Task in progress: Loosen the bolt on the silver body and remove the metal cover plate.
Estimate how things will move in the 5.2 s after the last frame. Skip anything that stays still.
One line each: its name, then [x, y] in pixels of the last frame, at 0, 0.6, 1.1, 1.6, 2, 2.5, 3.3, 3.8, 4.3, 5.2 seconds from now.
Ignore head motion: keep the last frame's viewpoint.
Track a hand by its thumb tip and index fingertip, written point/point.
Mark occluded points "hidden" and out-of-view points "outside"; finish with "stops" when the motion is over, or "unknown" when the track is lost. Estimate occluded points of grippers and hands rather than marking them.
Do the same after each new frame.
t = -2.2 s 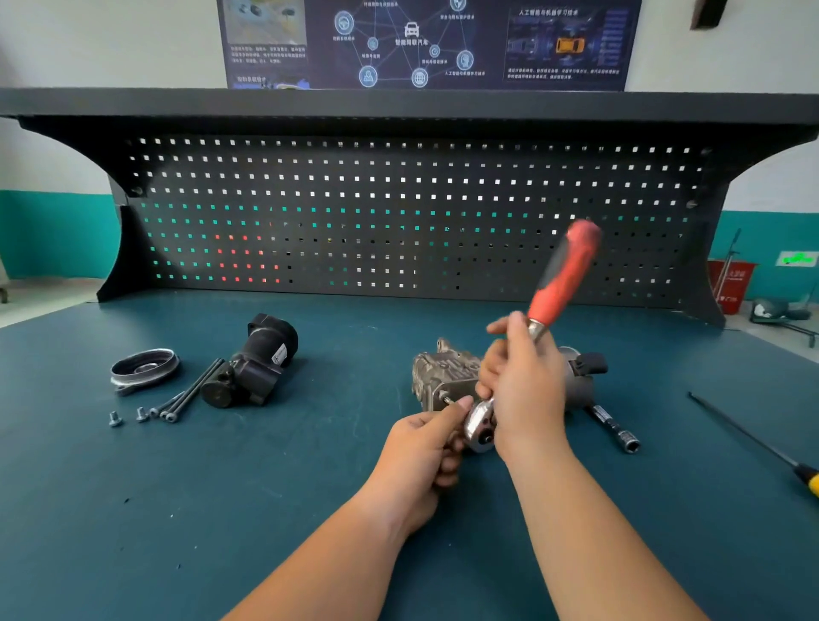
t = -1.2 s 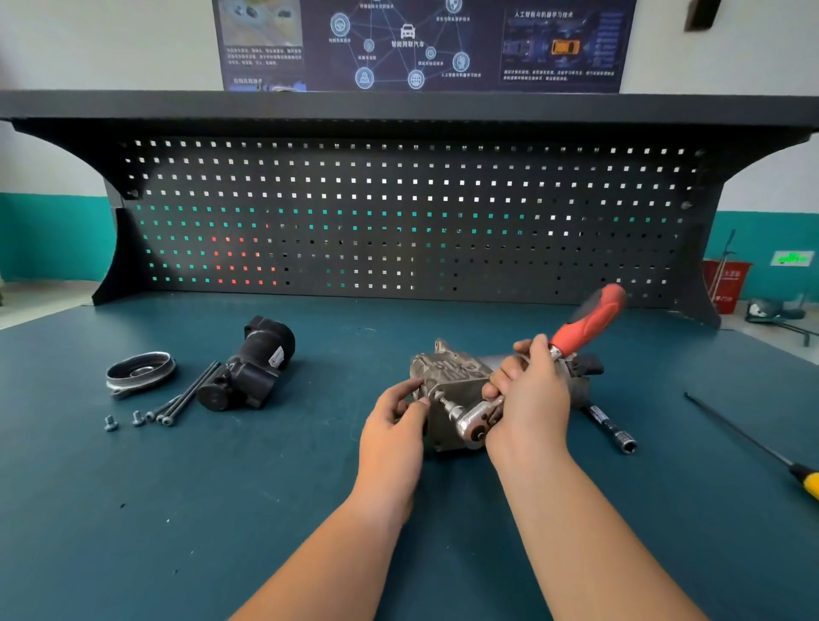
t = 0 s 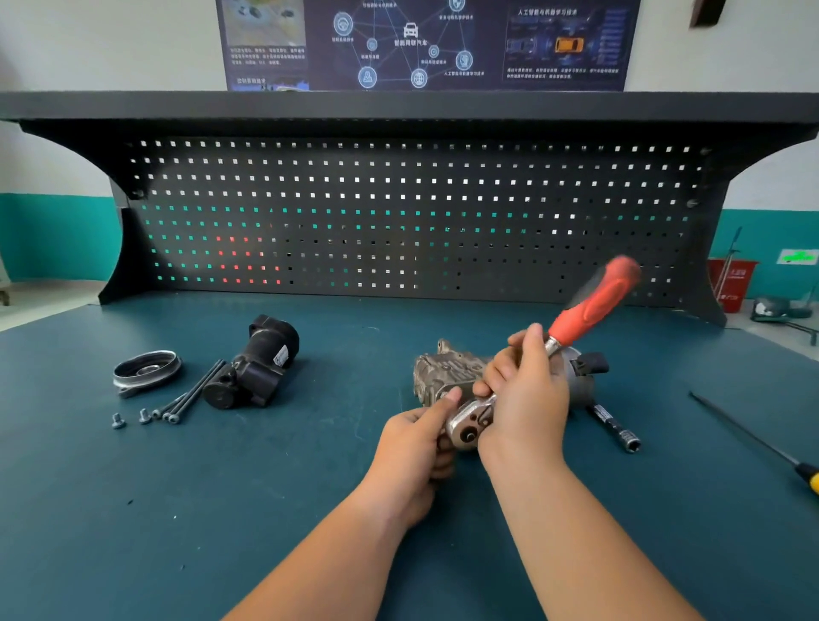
red-handled ratchet wrench: [552, 346] [477, 327] [560, 371] [476, 332] [564, 373] [537, 333] [439, 358] [501, 332] [563, 353] [565, 358]
silver motor body with cover plate: [479, 379] [479, 379] [479, 379] [479, 379] [479, 379] [478, 381] [522, 378] [507, 374] stops
left hand: [461, 390]/[436, 432] [462, 414]/[441, 434] [463, 393]/[453, 419] [464, 411]/[451, 457] [462, 396]/[446, 435] [436, 389]/[440, 376] [446, 402]/[434, 385] [476, 407]/[461, 451] [476, 402]/[471, 436] [473, 402]/[466, 425]
right hand: [527, 327]/[512, 346] [450, 315]/[448, 345] [542, 350]/[535, 362] [450, 322]/[442, 344] [544, 350]/[530, 355] [513, 316]/[495, 333] [411, 354]/[408, 370] [474, 325]/[463, 346] [539, 337]/[524, 348] [543, 343]/[532, 358]

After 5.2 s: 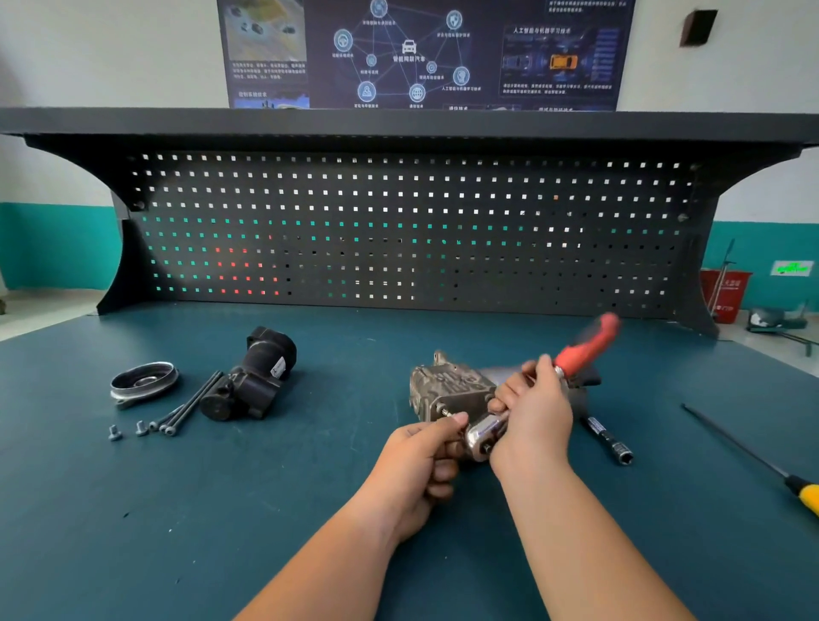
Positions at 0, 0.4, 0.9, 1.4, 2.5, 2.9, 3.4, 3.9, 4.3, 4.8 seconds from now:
red-handled ratchet wrench: [557, 371] [429, 382] [512, 340] [517, 346] [519, 369] [442, 404] [423, 476] [423, 474] [441, 402] [568, 355]
short silver bolt: [442, 408] [441, 408] [440, 407] [425, 385] [300, 427] [252, 443] [88, 402] [106, 409] [122, 415] [144, 424]
left hand: [467, 415]/[460, 438] [437, 434]/[433, 446] [435, 393]/[455, 425] [419, 385]/[430, 397] [420, 367]/[398, 394] [250, 450]/[252, 443] [89, 399]/[91, 400] [126, 415]/[129, 421] [185, 358]/[207, 346] [483, 396]/[472, 355]
right hand: [536, 356]/[524, 372] [405, 375]/[405, 400] [480, 334]/[469, 357] [498, 338]/[483, 360] [502, 362]/[495, 383] [428, 390]/[440, 443] [396, 477]/[440, 493] [399, 472]/[439, 491] [426, 391]/[448, 429] [594, 330]/[547, 354]

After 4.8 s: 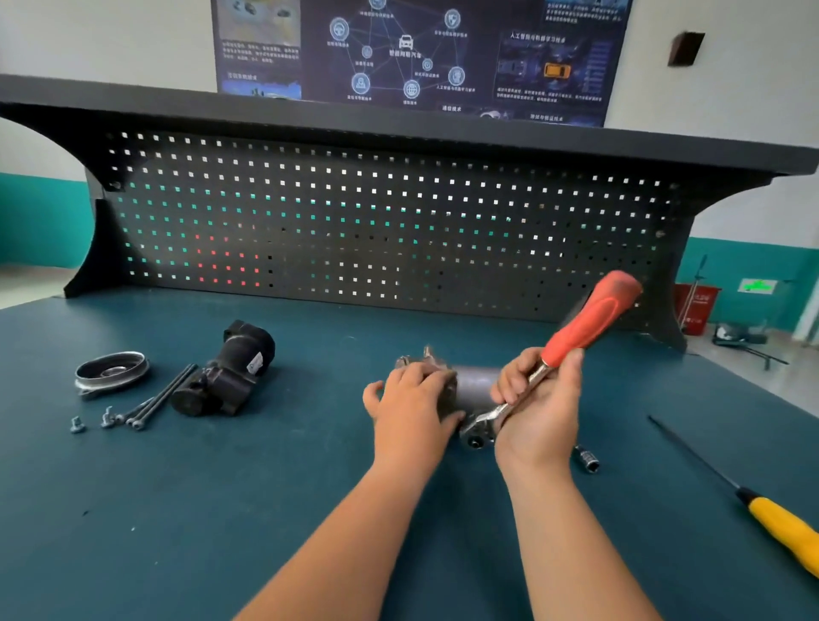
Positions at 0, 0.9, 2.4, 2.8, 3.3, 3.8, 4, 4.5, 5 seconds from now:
red-handled ratchet wrench: [544, 368] [581, 363] [566, 376] [485, 355] [573, 386] [519, 361] [539, 361] [531, 368] [579, 409]
silver motor body with cover plate: [471, 388] [476, 408] [470, 412] [454, 411] [465, 412] [461, 408] [473, 411] [457, 414] [457, 414]
left hand: [460, 401]/[451, 360] [460, 434]/[452, 408] [455, 430]/[454, 392] [465, 434]/[459, 395] [459, 430]/[456, 390] [447, 418]/[456, 387] [458, 440]/[462, 446] [492, 428]/[500, 453] [486, 428]/[500, 450]
right hand: [570, 344]/[523, 366] [610, 331]/[568, 370] [599, 347]/[555, 388] [492, 300]/[485, 374] [596, 357]/[558, 396] [550, 323]/[511, 382] [575, 319]/[533, 378] [562, 329]/[521, 387] [606, 384]/[568, 409]

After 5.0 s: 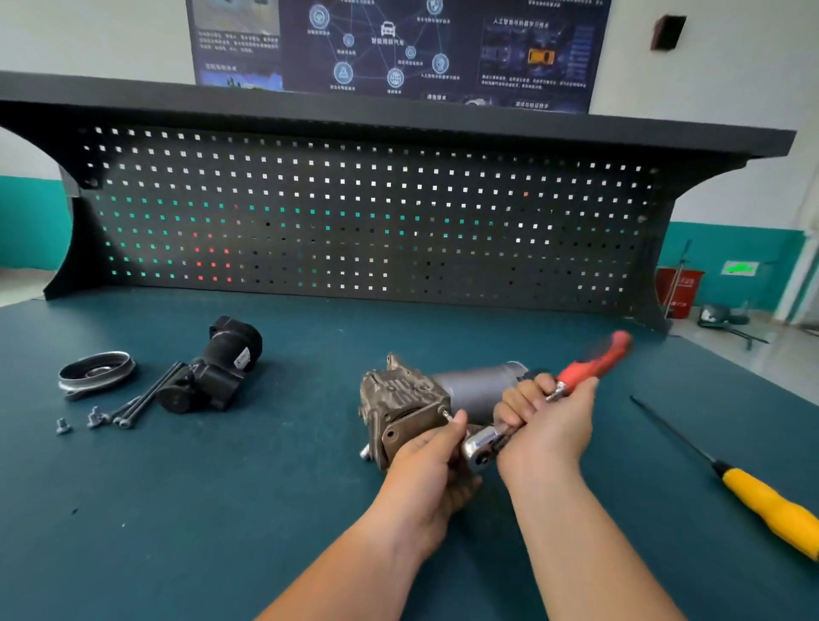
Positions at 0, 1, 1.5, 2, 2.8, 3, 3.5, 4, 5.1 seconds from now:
red-handled ratchet wrench: [559, 391] [444, 353] [556, 403] [372, 418] [372, 407] [503, 343] [429, 345] [549, 399] [554, 383]
left hand: [470, 412]/[483, 433] [474, 424]/[482, 438] [467, 416]/[477, 446] [444, 433]/[466, 423] [452, 369]/[442, 382] [463, 418]/[471, 444] [476, 423]/[484, 439] [471, 420]/[475, 463] [457, 422]/[478, 416]
right hand: [584, 366]/[547, 390] [439, 318]/[442, 378] [593, 375]/[549, 396] [347, 420]/[384, 442] [353, 406]/[380, 436] [523, 297]/[491, 360] [421, 307]/[428, 367] [577, 367]/[547, 394] [581, 363]/[551, 390]

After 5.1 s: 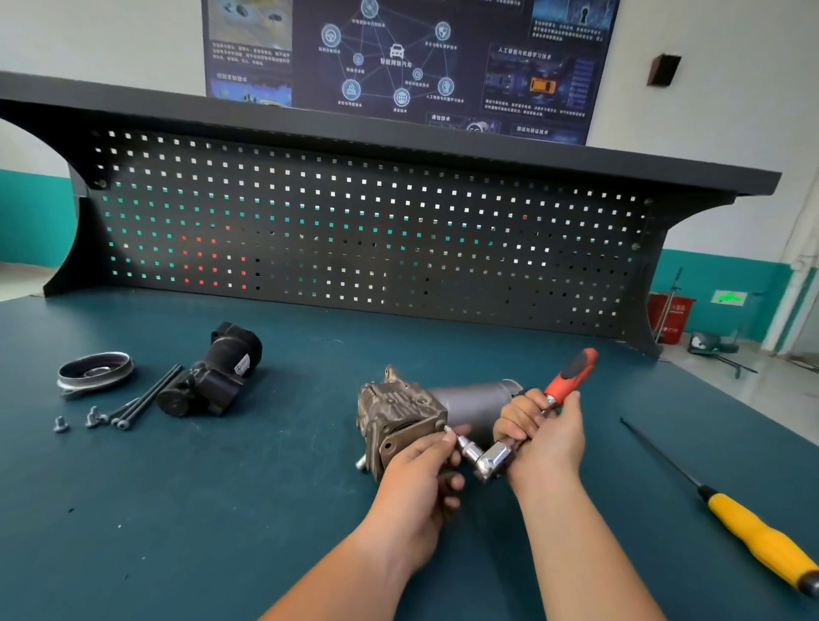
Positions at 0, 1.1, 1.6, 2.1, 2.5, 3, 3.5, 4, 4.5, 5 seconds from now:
red-handled ratchet wrench: [548, 402] [549, 415] [485, 346] [386, 385] [521, 371] [492, 357] [408, 365] [537, 394] [378, 394] [533, 398]
left hand: [453, 437]/[474, 432] [442, 427]/[481, 449] [451, 419]/[474, 435] [447, 436]/[460, 430] [450, 425]/[462, 440] [452, 439]/[448, 443] [457, 436]/[473, 442] [452, 432]/[461, 442] [457, 457]/[460, 448] [453, 426]/[464, 446]
right hand: [574, 384]/[546, 409] [585, 393]/[541, 412] [489, 320]/[468, 367] [372, 375]/[386, 417] [540, 343]/[504, 381] [506, 316]/[481, 369] [392, 339]/[408, 386] [567, 367]/[526, 396] [359, 389]/[379, 422] [557, 370]/[520, 390]

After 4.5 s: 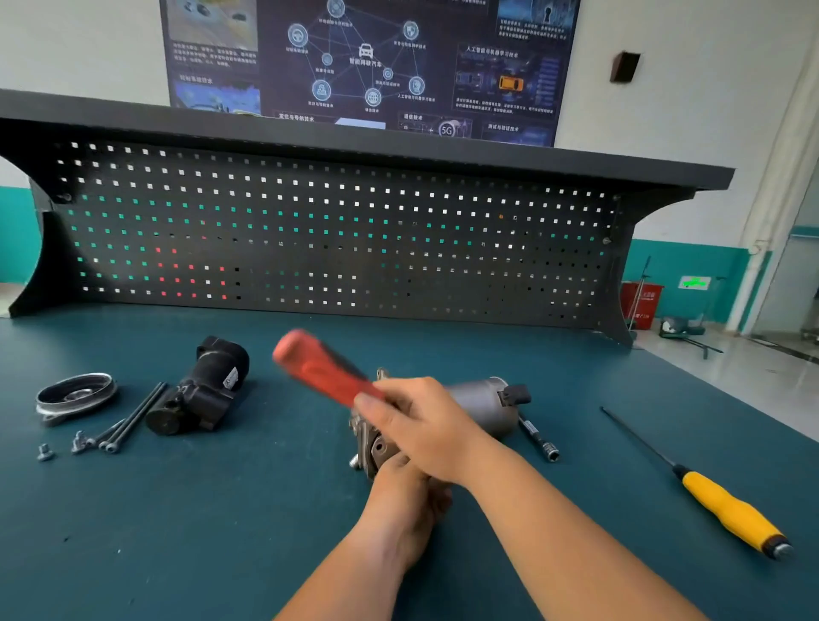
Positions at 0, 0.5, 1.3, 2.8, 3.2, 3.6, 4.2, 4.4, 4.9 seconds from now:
red-handled ratchet wrench: [374, 402] [519, 394] [526, 411] [399, 391] [516, 378] [389, 395] [442, 340] [377, 396] [519, 411]
left hand: [451, 456]/[453, 447] [446, 427]/[458, 445] [441, 427]/[456, 441] [452, 451]/[454, 449] [450, 433]/[453, 446] [440, 449]/[455, 451] [444, 421]/[461, 437] [444, 449]/[461, 435] [449, 429]/[463, 445]
right hand: [356, 399]/[375, 428] [540, 367]/[508, 388] [548, 389]/[515, 402] [376, 393]/[392, 417] [523, 345]/[506, 388] [365, 403]/[388, 422] [419, 324]/[441, 369] [356, 404]/[388, 422] [541, 380]/[514, 414]

